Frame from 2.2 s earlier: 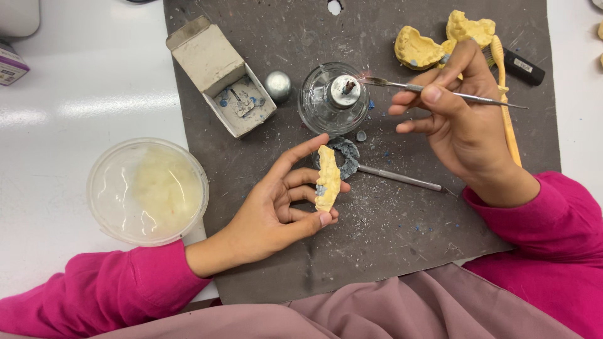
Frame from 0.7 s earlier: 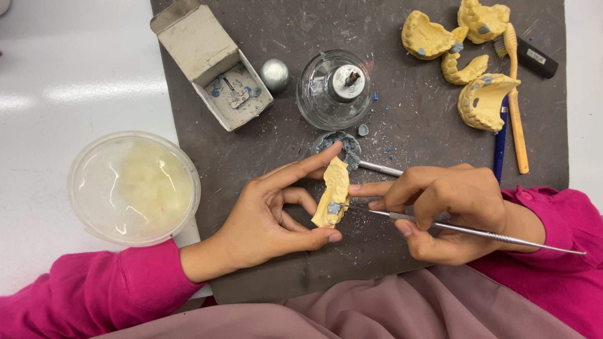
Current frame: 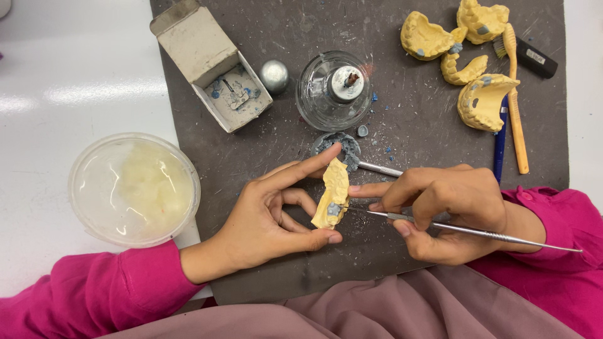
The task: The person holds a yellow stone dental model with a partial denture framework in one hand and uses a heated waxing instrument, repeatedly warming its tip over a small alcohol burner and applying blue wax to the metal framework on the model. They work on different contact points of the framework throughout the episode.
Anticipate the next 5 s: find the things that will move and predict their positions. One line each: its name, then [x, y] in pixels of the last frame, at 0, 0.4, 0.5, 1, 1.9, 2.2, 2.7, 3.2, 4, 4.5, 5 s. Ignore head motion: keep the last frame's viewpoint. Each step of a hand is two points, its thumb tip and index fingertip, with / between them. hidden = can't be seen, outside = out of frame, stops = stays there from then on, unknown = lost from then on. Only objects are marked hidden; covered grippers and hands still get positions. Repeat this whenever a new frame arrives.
yellow half-arch dental model with blue wax: [333, 194] [333, 194] [333, 194] [331, 197] [345, 220] [355, 243] [357, 280] [362, 298] [314, 167] [313, 166] [327, 177]
double-ended metal waxing instrument: [464, 230] [465, 229] [465, 229] [461, 231] [486, 264] [489, 289] [471, 124] [443, 103] [431, 109] [426, 99] [453, 210]
left hand: [334, 239]/[335, 145] [333, 239]/[336, 145] [333, 239]/[336, 145] [331, 241]/[334, 148] [344, 273]/[349, 167] [346, 285]/[362, 198] [347, 293]/[365, 246] [351, 291]/[361, 270] [319, 210]/[303, 121] [319, 207]/[302, 119] [328, 223]/[320, 128]
right hand: [396, 219]/[423, 220] [397, 220]/[423, 220] [397, 219]/[424, 219] [397, 221]/[422, 223] [430, 253]/[461, 248] [449, 284]/[499, 276] [455, 113]/[484, 96] [428, 91]/[448, 86] [382, 122]/[401, 112] [383, 115]/[400, 105] [402, 200]/[421, 196]

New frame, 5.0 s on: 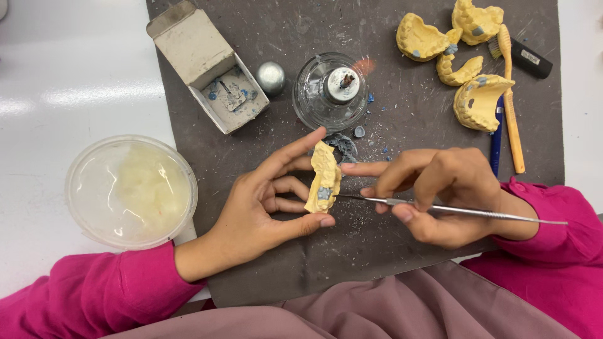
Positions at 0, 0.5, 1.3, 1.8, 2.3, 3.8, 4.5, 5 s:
yellow half-arch dental model with blue wax: [325, 178] [326, 181] [326, 181] [326, 179] [324, 171] [341, 213] [339, 190] [330, 181]
double-ended metal waxing instrument: [450, 210] [447, 223] [445, 225] [457, 173] [440, 105] [431, 110] [441, 105] [446, 223]
left hand: [326, 224]/[317, 129] [328, 226]/[323, 132] [327, 226]/[322, 133] [325, 224]/[320, 131] [315, 205]/[321, 132] [326, 233]/[355, 189] [324, 216]/[346, 167] [326, 221]/[326, 154]
right hand: [400, 200]/[419, 196] [384, 215]/[412, 216] [381, 220]/[413, 220] [413, 161]/[434, 149] [422, 96]/[441, 90] [382, 125]/[397, 115] [401, 116]/[417, 109] [388, 216]/[416, 212]

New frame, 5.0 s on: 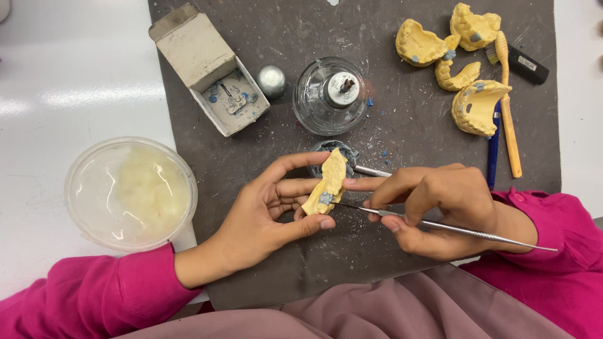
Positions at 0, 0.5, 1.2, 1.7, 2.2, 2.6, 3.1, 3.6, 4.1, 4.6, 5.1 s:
double-ended metal waxing instrument: [444, 226] [447, 232] [444, 234] [444, 236] [443, 236] [442, 235] [442, 235] [443, 236] [444, 237] [450, 234] [455, 195]
right hand: [387, 219]/[414, 215] [384, 224]/[414, 223] [381, 226]/[415, 227] [382, 227]/[417, 226] [381, 226]/[416, 226] [380, 226]/[415, 226] [382, 226]/[417, 227] [382, 225]/[416, 226] [383, 226]/[417, 227] [388, 217]/[414, 220] [419, 178]/[444, 168]

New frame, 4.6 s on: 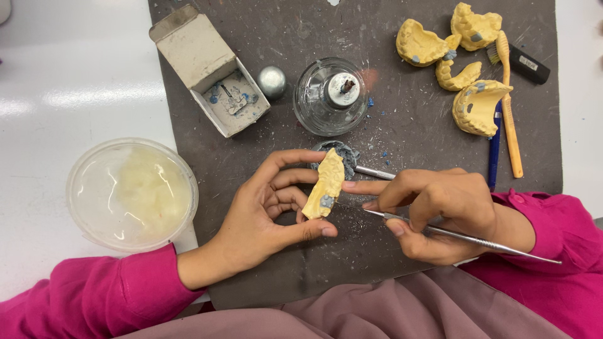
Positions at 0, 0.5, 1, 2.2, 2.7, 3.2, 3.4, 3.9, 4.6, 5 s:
double-ended metal waxing instrument: [450, 234] [456, 195] [445, 109] [445, 113] [427, 111] [438, 111] [449, 178] [452, 218] stops
left hand: [329, 232]/[321, 156] [327, 231]/[321, 157] [328, 234]/[322, 158] [327, 232]/[318, 160] [325, 235]/[316, 147] [324, 233]/[315, 140] [326, 235]/[318, 142] [326, 237]/[322, 143] stops
right hand: [389, 217]/[414, 220] [420, 177]/[445, 168] [427, 94]/[446, 92] [400, 115]/[421, 108] [378, 126]/[396, 117] [393, 125]/[412, 113] [405, 179]/[428, 175] [391, 210]/[420, 215] [389, 217]/[421, 216] [389, 217]/[420, 217]

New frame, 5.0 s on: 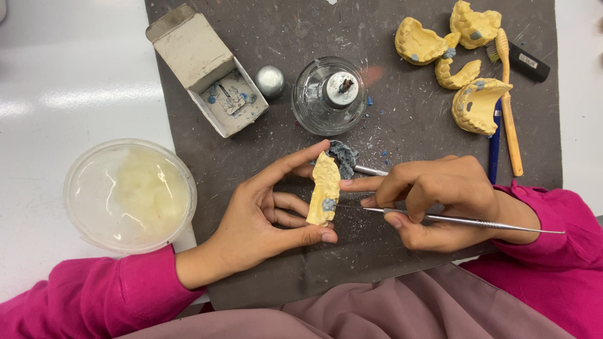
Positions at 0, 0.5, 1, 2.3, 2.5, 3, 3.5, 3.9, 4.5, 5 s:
yellow half-arch dental model with blue wax: [324, 189] [325, 189] [324, 189] [324, 189] [324, 190] [326, 199] stops
double-ended metal waxing instrument: [449, 219] [450, 219] [449, 219] [449, 219] [451, 221] [458, 233] [464, 243] [464, 241] stops
left hand: [328, 238]/[323, 142] [327, 238]/[322, 143] [327, 238]/[322, 143] [326, 238]/[321, 143] [326, 240]/[321, 144] [329, 249]/[324, 149] [332, 262]/[328, 155] [332, 260]/[328, 154] stops
right hand: [389, 216]/[420, 216] [389, 217]/[418, 215] [390, 216]/[419, 215] [388, 215]/[417, 216] [389, 217]/[420, 218] [395, 228]/[428, 226] [402, 239]/[440, 235] stops

